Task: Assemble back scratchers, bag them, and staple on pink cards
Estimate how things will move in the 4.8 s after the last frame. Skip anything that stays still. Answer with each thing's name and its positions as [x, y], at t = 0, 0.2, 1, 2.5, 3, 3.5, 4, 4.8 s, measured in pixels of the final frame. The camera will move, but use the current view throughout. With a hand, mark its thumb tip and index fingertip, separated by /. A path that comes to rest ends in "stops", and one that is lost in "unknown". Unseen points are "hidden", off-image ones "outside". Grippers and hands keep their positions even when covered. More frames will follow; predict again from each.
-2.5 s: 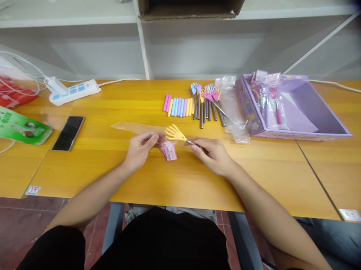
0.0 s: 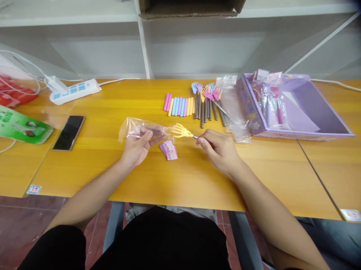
yellow back scratcher: [197, 138] [198, 137] [222, 154] [189, 144] [172, 137] [163, 140] [158, 136] [144, 140]
long clear plastic bag: [141, 129] [140, 131] [128, 127] [132, 129] [126, 125] [136, 131] [138, 131] [139, 138]
left hand: [156, 132]/[151, 135] [157, 133]/[154, 135] [141, 135]/[146, 119] [166, 141]/[164, 135] [156, 130]/[154, 130] [164, 138]/[163, 137] [162, 136]/[161, 135] [167, 144]/[165, 142]
right hand: [199, 139]/[198, 147] [200, 138]/[197, 145] [202, 144]/[197, 143] [190, 147]/[187, 134] [192, 146]/[190, 141] [187, 151]/[189, 143] [192, 149]/[195, 142] [190, 156]/[187, 142]

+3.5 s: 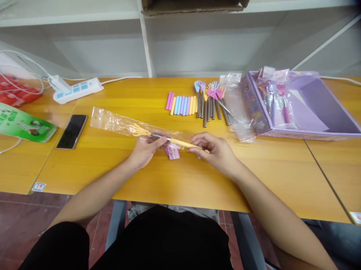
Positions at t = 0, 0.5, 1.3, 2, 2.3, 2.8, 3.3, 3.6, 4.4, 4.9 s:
yellow back scratcher: [165, 139] [160, 135] [146, 139] [152, 142] [149, 144] [151, 141] [160, 153] [171, 180] [174, 200] [173, 200]
long clear plastic bag: [138, 130] [140, 130] [141, 137] [146, 139] [141, 140] [143, 136] [158, 148] [172, 175] [176, 195] [174, 196]
pink header card: [174, 152] [174, 152] [174, 152] [174, 152] [174, 152] [174, 152] [174, 152] [174, 152] [174, 152] [184, 141]
left hand: [166, 137]/[166, 136] [164, 135]/[163, 134] [169, 143]/[167, 141] [177, 153]/[174, 146] [184, 161]/[179, 157] [182, 166]/[179, 163] [149, 120]/[148, 120] [172, 143]/[169, 141] [176, 151]/[177, 168] [173, 146]/[172, 156]
right hand: [190, 150]/[191, 143] [195, 149]/[197, 141] [192, 156]/[189, 142] [183, 157]/[185, 155] [181, 159]/[184, 158] [180, 156]/[185, 162] [175, 185]/[181, 185] [184, 151]/[186, 159] [176, 152]/[180, 150] [186, 139]/[189, 149]

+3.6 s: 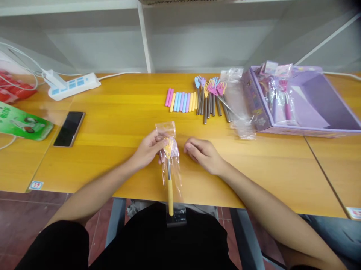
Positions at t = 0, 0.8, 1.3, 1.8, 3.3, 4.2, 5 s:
yellow back scratcher: [170, 178] [174, 198] [173, 198] [173, 197] [175, 198] [177, 197] [179, 197]
long clear plastic bag: [171, 173] [175, 193] [174, 193] [174, 191] [177, 192] [178, 191] [180, 191]
pink header card: [173, 148] [173, 148] [183, 138] [183, 142] [180, 148] [183, 151] [185, 156]
left hand: [171, 141]/[168, 138] [175, 148]/[176, 166] [172, 144]/[171, 153] [178, 150]/[177, 153] [178, 158]/[179, 148] [173, 155]/[182, 147] [177, 161]/[185, 157]
right hand: [183, 149]/[185, 157] [175, 150]/[180, 147] [185, 137]/[189, 147] [188, 148]/[187, 145] [187, 149]/[183, 146] [187, 145]/[188, 147] [187, 144]/[188, 145]

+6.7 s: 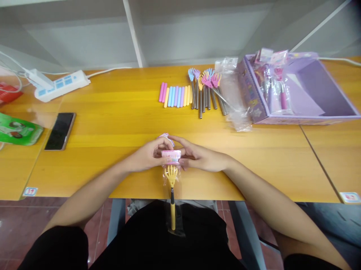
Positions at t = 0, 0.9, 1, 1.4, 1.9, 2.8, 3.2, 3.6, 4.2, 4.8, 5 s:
yellow back scratcher: [173, 197] [175, 168] [180, 153] [298, 66] [269, 83] stops
long clear plastic bag: [174, 193] [173, 164] [179, 149] [305, 55] [270, 79] stops
pink header card: [171, 157] [151, 122] [163, 107] outside [269, 45] stops
pink handle grip: [161, 92] [161, 92] [161, 92] [161, 92] [161, 92] [159, 119] [160, 130] [163, 134] [162, 139] [165, 144] [165, 145]
pink claw with telescopic metal shaft: [221, 96] [221, 96] [221, 96] [221, 96] [221, 96] [226, 89] [207, 122] [202, 124] [195, 133] [191, 138] [190, 139]
left hand: [175, 164]/[171, 152] [154, 128]/[148, 123] [148, 125]/[148, 122] [154, 136]/[153, 128] [158, 120]/[159, 116] [155, 123]/[156, 123] [156, 132]/[160, 131] [159, 138]/[166, 133] [161, 142]/[167, 136] [165, 146]/[170, 141] [166, 147]/[169, 143]
right hand: [177, 165]/[165, 142] [170, 168]/[171, 160] [179, 150]/[180, 145] [291, 74]/[288, 76] [243, 81]/[244, 82] [215, 94]/[215, 98] [214, 112]/[205, 118] [213, 114]/[201, 121] [195, 129]/[181, 131] [182, 139]/[167, 138] [181, 140]/[167, 140]

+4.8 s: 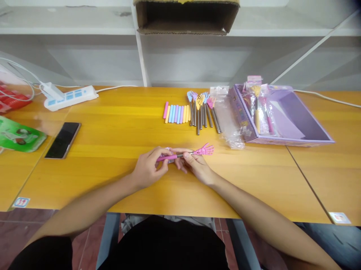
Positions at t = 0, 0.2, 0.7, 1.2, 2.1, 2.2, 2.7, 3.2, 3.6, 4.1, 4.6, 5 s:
pink handle grip: [167, 157] [167, 158] [159, 150] [176, 181] [102, 176] [102, 176] [103, 178] [107, 176] [158, 185] [162, 183] stops
pink claw with telescopic metal shaft: [191, 153] [190, 154] [185, 144] [190, 179] [197, 172] [197, 172] [196, 177] [197, 176] [187, 183] [181, 182] [180, 183] [179, 183]
left hand: [167, 160]/[171, 155] [167, 160]/[171, 156] [163, 155]/[168, 149] [171, 188]/[177, 180] [110, 174]/[115, 172] [110, 174]/[116, 169] [107, 171]/[105, 175] [112, 170]/[109, 173] [155, 182]/[152, 184] [162, 178]/[161, 182] [165, 183]/[162, 185] [172, 186]/[163, 186]
right hand: [183, 154]/[169, 152] [182, 155]/[168, 154] [199, 142]/[197, 123] [193, 178]/[189, 174] [268, 171]/[259, 162] [266, 172]/[261, 163] [269, 181]/[261, 174] [267, 181]/[264, 174] [207, 187]/[199, 181] [193, 183]/[187, 176] stops

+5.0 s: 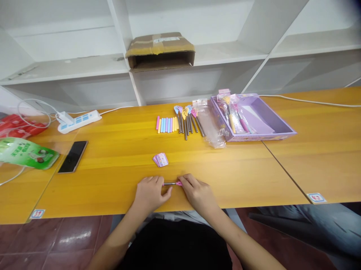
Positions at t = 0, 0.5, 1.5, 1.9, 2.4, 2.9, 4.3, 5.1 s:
pink handle grip: [158, 184] [153, 181] [121, 181] [120, 182] [145, 183] [162, 185] [116, 179] [122, 181]
pink claw with telescopic metal shaft: [174, 184] [177, 180] [195, 176] [193, 175] [188, 177] [175, 183] [192, 174] [194, 174]
left hand: [169, 186]/[161, 187] [158, 181]/[147, 184] [129, 180]/[117, 184] [127, 181]/[118, 185] [148, 183]/[139, 184] [171, 185]/[162, 186] [127, 180]/[118, 184] [129, 181]/[119, 186]
right hand: [184, 183]/[179, 178] [197, 179]/[190, 176] [250, 172]/[245, 168] [251, 173]/[247, 170] [223, 175]/[216, 172] [186, 183]/[180, 180] [248, 173]/[244, 169] [256, 172]/[249, 165]

